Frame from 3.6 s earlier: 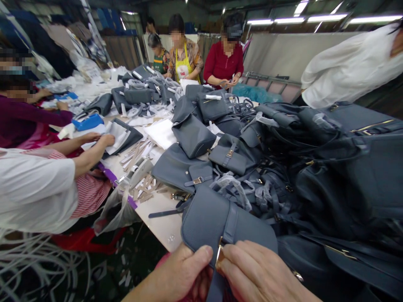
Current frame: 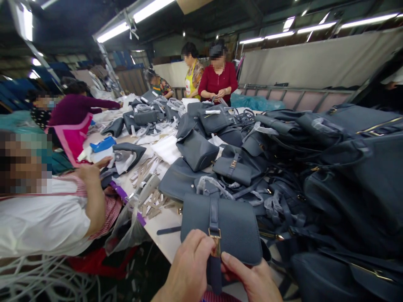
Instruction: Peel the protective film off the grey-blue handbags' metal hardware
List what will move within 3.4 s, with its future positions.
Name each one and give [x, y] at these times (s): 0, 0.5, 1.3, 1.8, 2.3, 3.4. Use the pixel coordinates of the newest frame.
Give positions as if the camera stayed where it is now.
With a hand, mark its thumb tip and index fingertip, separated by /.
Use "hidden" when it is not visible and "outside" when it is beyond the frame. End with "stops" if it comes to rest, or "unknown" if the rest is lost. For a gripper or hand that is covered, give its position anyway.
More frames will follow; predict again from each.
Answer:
left hand: [207, 247]/[214, 257] [208, 255]/[206, 262] [202, 239]/[209, 240] [180, 246]/[185, 260] unknown
right hand: [223, 251]/[221, 260] [222, 254]/[221, 260] [215, 247]/[218, 251] [218, 238]/[220, 245] [218, 242]/[219, 248] [221, 248]/[222, 257]

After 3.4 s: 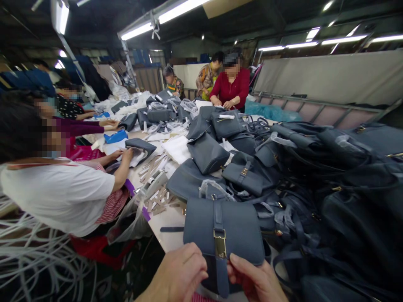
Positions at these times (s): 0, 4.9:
grey-blue handbag with gold buckle: [223, 240] [235, 254]
left hand: [203, 266]/[205, 275] [223, 204]/[220, 203]

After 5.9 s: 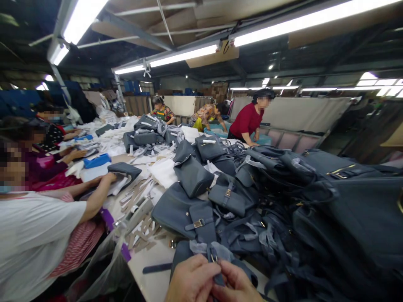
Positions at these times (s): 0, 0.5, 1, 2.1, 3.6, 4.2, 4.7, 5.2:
grey-blue handbag with gold buckle: [205, 270] [207, 279] [207, 278] [206, 277] [205, 279] [206, 278] [207, 278] [210, 295]
left hand: [212, 279]/[223, 281] [197, 278]/[193, 279] [199, 289]/[198, 278] [204, 292]/[198, 274] [184, 288]/[193, 296] [192, 281]/[195, 287] [181, 254]/[183, 265] [192, 260]/[184, 264]
right hand: [212, 290]/[202, 273] [204, 277]/[199, 259] [200, 276]/[198, 258] [199, 277]/[208, 275] [201, 286]/[205, 287] [198, 286]/[198, 288] [206, 297]/[196, 263] outside

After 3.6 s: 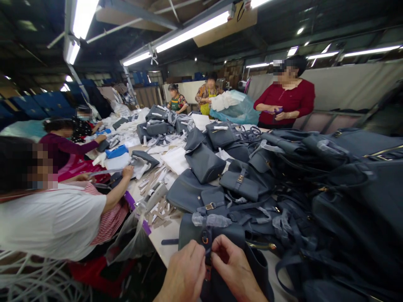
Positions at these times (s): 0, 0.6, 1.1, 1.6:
grey-blue handbag with gold buckle: [215, 252] [216, 250] [217, 251] [221, 265]
left hand: [197, 256]/[204, 263] [203, 251]/[206, 257] [193, 230]/[195, 239] [203, 235]/[196, 238]
right hand: [212, 257]/[215, 257] [209, 256]/[209, 258] [217, 266]/[207, 239] outside/[200, 295]

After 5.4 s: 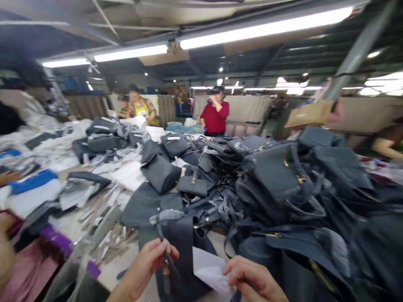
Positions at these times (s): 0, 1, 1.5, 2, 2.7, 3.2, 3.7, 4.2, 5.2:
grey-blue handbag with gold buckle: [178, 254] [168, 255] [164, 253] [162, 256] [161, 258] [171, 245] [166, 255] [159, 267] [169, 271]
white translucent wrapping sheet: [211, 270] [171, 271] [179, 262] [184, 254] [158, 260] [162, 256] [153, 270] [142, 289] [152, 291]
left hand: [169, 241]/[168, 254] [163, 263]/[171, 262] [161, 261]/[172, 261] [158, 264]/[157, 279] [158, 275]/[148, 270] [150, 267]/[150, 263] unknown

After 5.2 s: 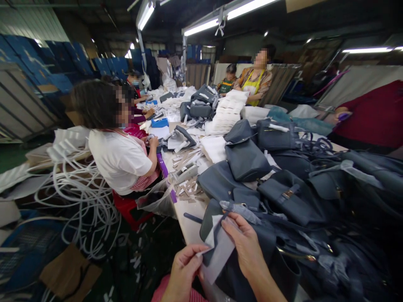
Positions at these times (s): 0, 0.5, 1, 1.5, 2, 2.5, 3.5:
grey-blue handbag with gold buckle: [238, 250] [235, 238] [232, 226] [240, 252] [243, 251] [244, 247] [239, 249]
white translucent wrapping sheet: [218, 247] [220, 243] [222, 239] [228, 249] [245, 246] [237, 242] [227, 251]

